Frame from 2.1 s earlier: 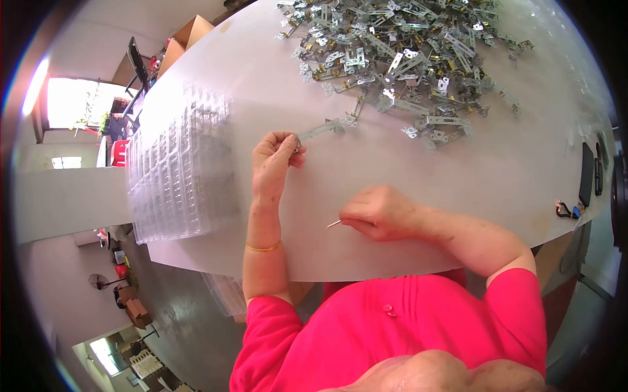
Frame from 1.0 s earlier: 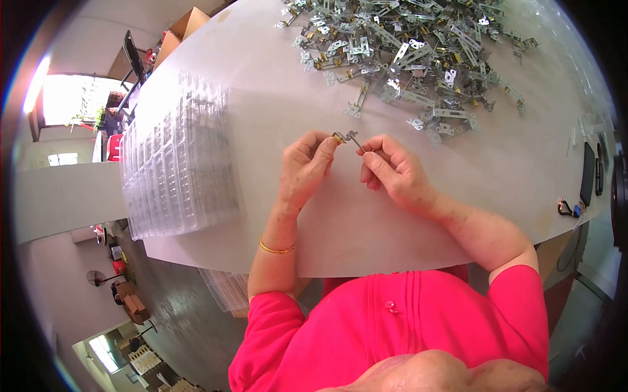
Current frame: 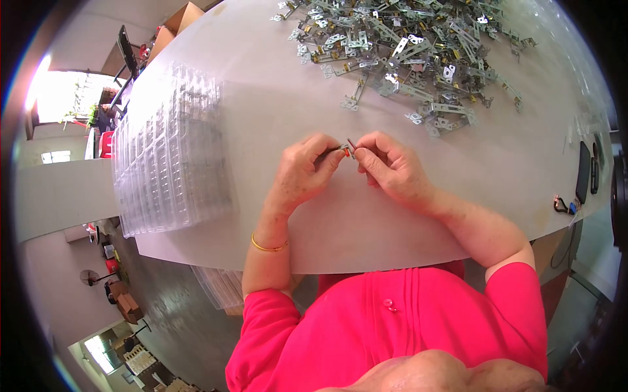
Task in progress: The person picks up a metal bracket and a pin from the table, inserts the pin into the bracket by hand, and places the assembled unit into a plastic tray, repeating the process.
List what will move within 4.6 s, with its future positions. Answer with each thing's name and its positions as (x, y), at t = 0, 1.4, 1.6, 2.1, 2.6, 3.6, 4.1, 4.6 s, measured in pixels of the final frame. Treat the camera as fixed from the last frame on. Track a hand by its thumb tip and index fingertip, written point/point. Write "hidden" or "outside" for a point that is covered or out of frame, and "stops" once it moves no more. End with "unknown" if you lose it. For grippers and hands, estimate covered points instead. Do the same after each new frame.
thin metal pin: (352, 146) (355, 142) (354, 144) (358, 153) (373, 133) (382, 122) (361, 145) (358, 143)
silver metal bracket: (341, 150) (339, 144) (339, 147) (346, 160) (338, 147) (355, 140) (327, 143) (338, 139)
left hand: (339, 150)/(336, 150) (332, 145)/(331, 150) (332, 148)/(329, 152) (339, 160)/(333, 162) (335, 146)/(335, 157) (339, 158)/(345, 125) (318, 134)/(335, 144) (333, 137)/(339, 152)
right hand: (360, 154)/(355, 153) (365, 149)/(358, 143) (367, 150)/(355, 147) (363, 154)/(354, 159) (373, 141)/(372, 143) (386, 125)/(381, 127) (366, 151)/(363, 150) (366, 153)/(361, 153)

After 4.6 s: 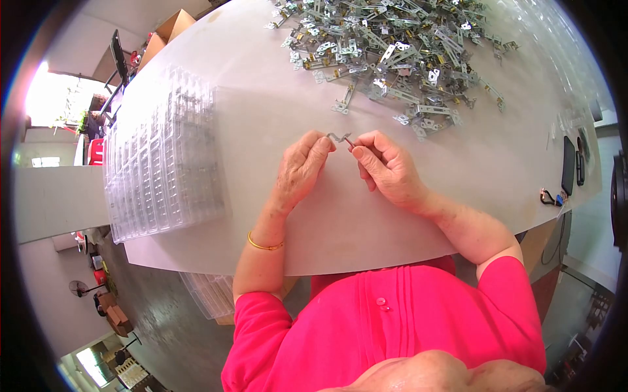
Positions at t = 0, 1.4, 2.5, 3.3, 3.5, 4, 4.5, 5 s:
thin metal pin: (349, 143) (352, 140) (363, 128) (359, 131) (348, 145) (347, 157) (359, 131) (355, 138)
silver metal bracket: (330, 140) (326, 138) (346, 151) (337, 137) (342, 139) (348, 144) (347, 154) (328, 149)
left hand: (325, 137)/(331, 152) (317, 134)/(328, 151) (347, 161)/(340, 159) (339, 155)/(339, 129) (344, 159)/(341, 127) (344, 162)/(346, 131) (344, 174)/(350, 155) (320, 153)/(316, 140)
right hand: (357, 152)/(352, 152) (358, 147)/(355, 148) (365, 137)/(359, 134) (367, 139)/(363, 136) (358, 155)/(359, 153) (355, 160)/(356, 159) (364, 138)/(361, 139) (362, 144)/(364, 138)

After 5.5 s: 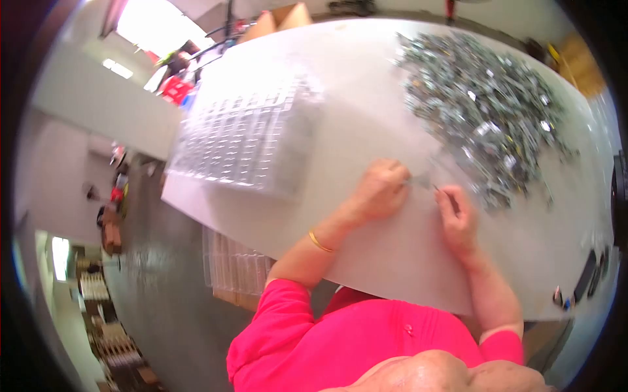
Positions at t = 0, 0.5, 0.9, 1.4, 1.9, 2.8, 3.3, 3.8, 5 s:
thin metal pin: (437, 188) (442, 187) (438, 192) (385, 209) (378, 208) (368, 219) (385, 273) stops
silver metal bracket: (415, 179) (300, 106) (183, 110) (190, 94) hidden hidden hidden hidden hidden
left hand: (404, 185)/(403, 179) (287, 125)/(289, 117) (185, 100)/(182, 103) (185, 100)/(186, 102) (195, 102)/(196, 102) (231, 86)/(231, 80) (465, 199)/(470, 191) (480, 216)/(491, 197) (455, 224)/(468, 209)
right hand: (440, 194)/(440, 196) (444, 191)/(442, 194) (438, 195)/(438, 199) (388, 212)/(388, 210) (385, 211)/(385, 210) (375, 223)/(377, 219) (391, 276)/(396, 273) (394, 280)/(400, 276) (395, 279)/(402, 277)

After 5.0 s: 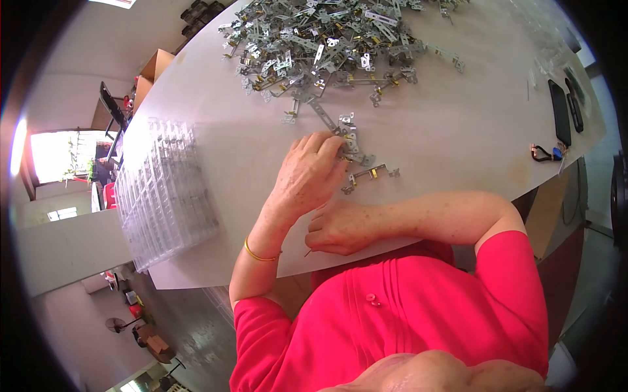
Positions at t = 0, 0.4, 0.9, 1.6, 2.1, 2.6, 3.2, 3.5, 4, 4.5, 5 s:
thin metal pin: (309, 252) (309, 252) (309, 251) (308, 251) (308, 252) (307, 253) (309, 258) (310, 257) (280, 179) (241, 57) (245, 68)
silver metal bracket with brass fitting: (371, 173) (371, 173) (371, 173) (371, 173) (371, 173) (371, 173) (372, 179) (371, 174) (247, 97) (236, 85) (236, 85)
silver metal bracket with brass fitting: (347, 137) (338, 141) (342, 144) (337, 136) (297, 147) (259, 126) (259, 126) (259, 126) hidden hidden hidden
silver metal bracket with brass fitting: (356, 157) (347, 164) (337, 169) (337, 169) (337, 169) (341, 152) (310, 140) stops
slotted silver metal bracket: (323, 115) (299, 114) stops
left hand: (339, 165)/(342, 142) (336, 174)/(336, 162) (338, 112)/(336, 98) (339, 161)/(334, 144) (292, 148)/(290, 139) (346, 160)/(334, 141) (370, 187)/(360, 173) (368, 183)/(362, 172) (263, 86)/(271, 86) (256, 88)/(261, 84) (260, 91)/(260, 84)
right hand: (319, 250)/(327, 242) (318, 250)/(327, 242) (319, 250)/(325, 242) (319, 249)/(328, 242) (317, 251)/(324, 244) (318, 248)/(323, 243) (322, 253)/(321, 252) (322, 254)/(321, 254) (276, 179)/(272, 173) (252, 53)/(253, 51) (260, 67)/(264, 68)

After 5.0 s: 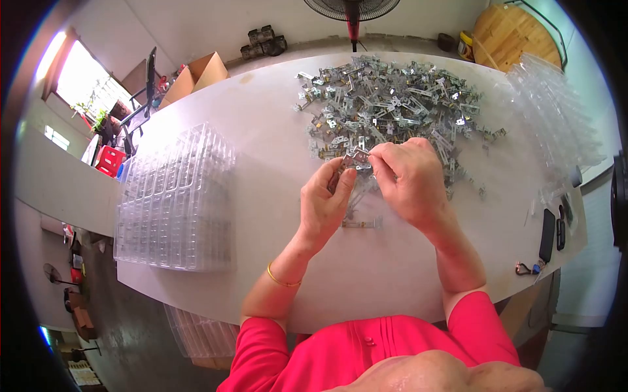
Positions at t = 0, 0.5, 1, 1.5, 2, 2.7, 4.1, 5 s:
thin metal pin: (364, 152) (363, 167) (367, 155) (366, 154) (367, 156) (373, 161) (389, 133) (356, 162)
silver metal bracket with brass fitting: (349, 161) (350, 169) (361, 172) (342, 157) (342, 165) (358, 175) (353, 158) (343, 168)
left hand: (352, 171)/(349, 163) (354, 176)/(348, 156) (364, 183)/(365, 162) (344, 167)/(343, 157) (346, 170)/(337, 155) (360, 182)/(357, 162) (338, 172)/(343, 142) (339, 167)/(348, 179)
right hand: (376, 159)/(380, 161) (372, 160)/(376, 152) (377, 157)/(376, 156) (375, 160)/(379, 157) (377, 163)/(382, 160) (385, 157)/(372, 161) (392, 133)/(386, 143) (366, 166)/(371, 164)

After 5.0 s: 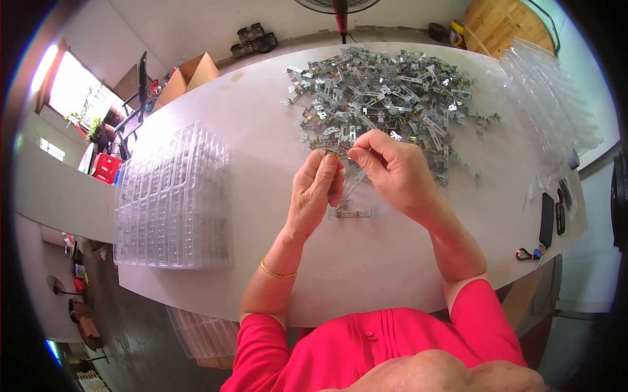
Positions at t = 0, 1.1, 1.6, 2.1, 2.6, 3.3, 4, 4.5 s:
thin metal pin: (344, 150) (349, 144) (354, 152) (350, 155) (354, 139) (366, 124) (355, 146) (353, 152)
silver metal bracket with brass fitting: (333, 157) (323, 170) (336, 164) (351, 178) (344, 170) (345, 153) (342, 159) (288, 167)
left hand: (329, 156)/(339, 168) (315, 152)/(328, 167) (331, 160)/(339, 173) (358, 181)/(350, 184) (352, 174)/(341, 178) (347, 172)/(350, 166) (343, 167)/(333, 156) (288, 175)/(283, 179)
right hand: (355, 153)/(360, 150) (360, 150)/(362, 148) (363, 153)/(365, 152) (356, 164)/(356, 163) (360, 147)/(360, 146) (376, 127)/(377, 124) (359, 154)/(363, 153) (367, 158)/(372, 157)

